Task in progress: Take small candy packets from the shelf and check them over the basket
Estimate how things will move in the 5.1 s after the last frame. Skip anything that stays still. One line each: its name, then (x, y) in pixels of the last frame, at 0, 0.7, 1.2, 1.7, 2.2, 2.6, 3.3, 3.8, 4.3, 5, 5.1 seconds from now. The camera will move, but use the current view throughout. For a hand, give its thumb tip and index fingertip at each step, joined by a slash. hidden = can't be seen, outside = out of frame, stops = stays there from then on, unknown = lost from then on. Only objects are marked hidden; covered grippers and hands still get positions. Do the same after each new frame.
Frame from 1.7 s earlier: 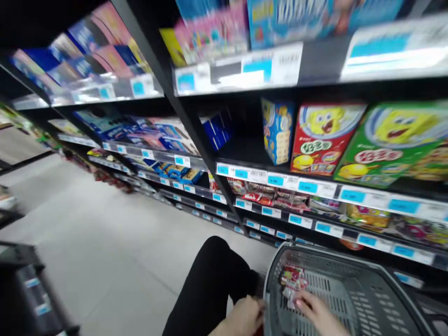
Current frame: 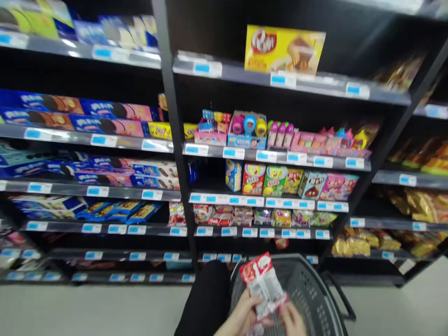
red and white strawberry candy packet: (263, 285) (279, 311) (274, 309) (274, 311) (273, 313) (271, 308) (273, 317) (273, 304) (281, 320) (278, 309) (280, 313)
left hand: (264, 296)/(267, 281) (267, 310)/(267, 289) (268, 308)/(267, 295) (266, 309)/(264, 304) (266, 311)/(267, 310) (261, 300)/(254, 288) (261, 290)/(265, 298) (259, 300)/(263, 280) (269, 315)/outside (261, 296)/(273, 312) (263, 301)/(271, 301)

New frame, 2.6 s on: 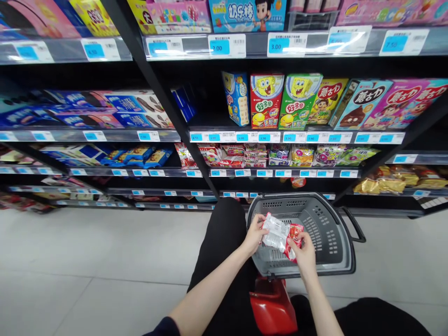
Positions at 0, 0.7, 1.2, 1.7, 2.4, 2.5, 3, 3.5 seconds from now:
red and white strawberry candy packet: (282, 236) (283, 242) (284, 234) (291, 245) (289, 237) (290, 240) (284, 236) (282, 236)
left hand: (272, 231)/(266, 222) (273, 224)/(276, 229) (271, 232)/(274, 216) (280, 242)/(275, 260) (272, 229)/(284, 240) (274, 232)/(282, 232) (277, 238)/(277, 226) (272, 230)/(272, 233)
right hand: (289, 239)/(296, 241) (298, 239)/(298, 235) (303, 242)/(299, 230) (306, 239)/(305, 244) (310, 244)/(306, 243) (310, 246)/(304, 239) (296, 243)/(295, 235) (294, 236)/(295, 242)

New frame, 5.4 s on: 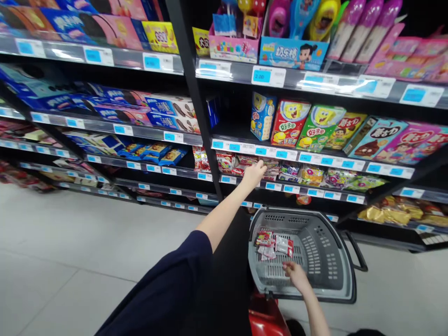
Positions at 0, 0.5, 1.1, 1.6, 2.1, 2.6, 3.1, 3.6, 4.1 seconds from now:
pink and white peach candy packet: hidden (276, 226) (299, 243) (293, 254) (292, 257) (290, 254) (290, 254) (289, 276) (285, 236)
left hand: (264, 170)/(265, 172) (279, 210)/(278, 209) (288, 248)/(292, 241) (285, 243)/(281, 224) (289, 259)/(289, 242) (288, 256)/(286, 246) (284, 251)/(289, 247) (286, 267)/(290, 261) (284, 242)/(277, 225)
right hand: (284, 266)/(283, 266) (302, 250)/(294, 245) (302, 248)/(298, 241) (307, 256)/(309, 243) (303, 252)/(304, 250) (303, 256)/(301, 254) (296, 256)/(294, 253) (299, 264)/(295, 257) (285, 252)/(298, 237)

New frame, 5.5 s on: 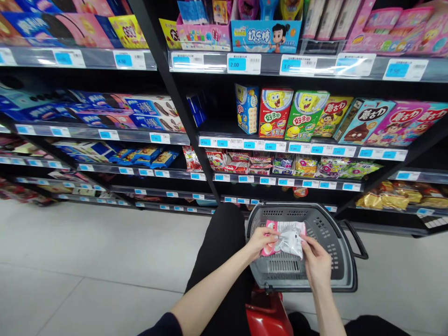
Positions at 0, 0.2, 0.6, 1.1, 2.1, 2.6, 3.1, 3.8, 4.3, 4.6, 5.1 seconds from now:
pink and white peach candy packet: (283, 239) (282, 239) (286, 240) (282, 240) (287, 260) (292, 238) (289, 245) (288, 243) (292, 245) (294, 240) (290, 243)
left hand: (280, 239)/(279, 235) (279, 236)/(275, 236) (282, 235)/(277, 236) (274, 228)/(273, 222) (276, 269)/(286, 242) (276, 233)/(274, 233) (276, 231)/(277, 222) (275, 231)/(273, 215) (271, 222)/(283, 228) (278, 233)/(278, 217) (279, 234)/(280, 231)
right hand: (302, 243)/(301, 237) (302, 241)/(301, 240) (307, 238)/(306, 240) (304, 243)/(305, 242) (298, 250)/(297, 251) (308, 246)/(307, 243) (306, 250)/(303, 250) (305, 250)/(301, 246) (308, 243)/(313, 232) (307, 243)/(307, 236) (305, 247)/(303, 243)

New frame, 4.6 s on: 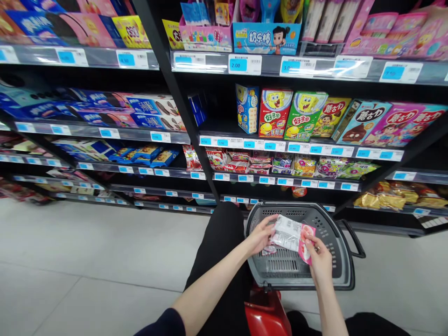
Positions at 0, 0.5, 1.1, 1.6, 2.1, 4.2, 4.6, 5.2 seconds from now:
pink and white peach candy packet: (293, 237) (289, 240) (284, 241) (290, 230) (285, 243) (259, 163) stops
pink and white peach candy packet: hidden hidden hidden hidden hidden (250, 185) (266, 239) (283, 235)
left hand: (277, 231)/(277, 215) (278, 233)/(278, 229) (274, 232)/(272, 224) (273, 236)/(280, 232) (275, 230)/(268, 238) (242, 176)/(248, 175) (269, 217)/(275, 217) (272, 233)/(274, 224)
right hand: (306, 241)/(306, 234) (303, 245)/(302, 241) (298, 241)/(299, 238) (307, 243)/(306, 234) (302, 245)/(302, 250) (281, 248)/(282, 251) (288, 237)/(278, 231) (291, 243)/(290, 232)

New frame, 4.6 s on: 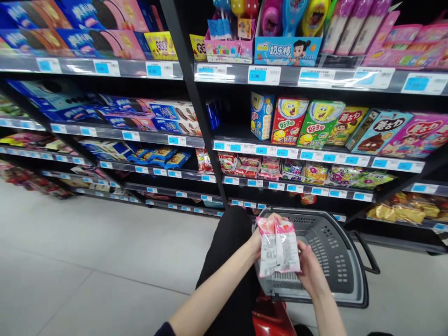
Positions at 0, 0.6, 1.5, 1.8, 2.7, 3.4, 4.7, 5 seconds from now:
pink and white peach candy packet: (278, 246) (295, 244) (297, 251) (297, 262) (286, 237) (294, 245) (298, 246) (295, 252)
left hand: (282, 224)/(287, 224) (284, 240)/(285, 231) (287, 249)/(284, 227) (286, 246)/(291, 243) (286, 241)/(286, 231) (286, 244)/(285, 237) (283, 238)/(284, 242) (283, 241)/(272, 246)
right hand: (301, 246)/(290, 239) (304, 253)/(302, 241) (308, 257)/(308, 250) (312, 258)/(309, 256) (293, 251)/(298, 242) (311, 259)/(312, 248) (315, 254)/(314, 259) (315, 252)/(319, 267)

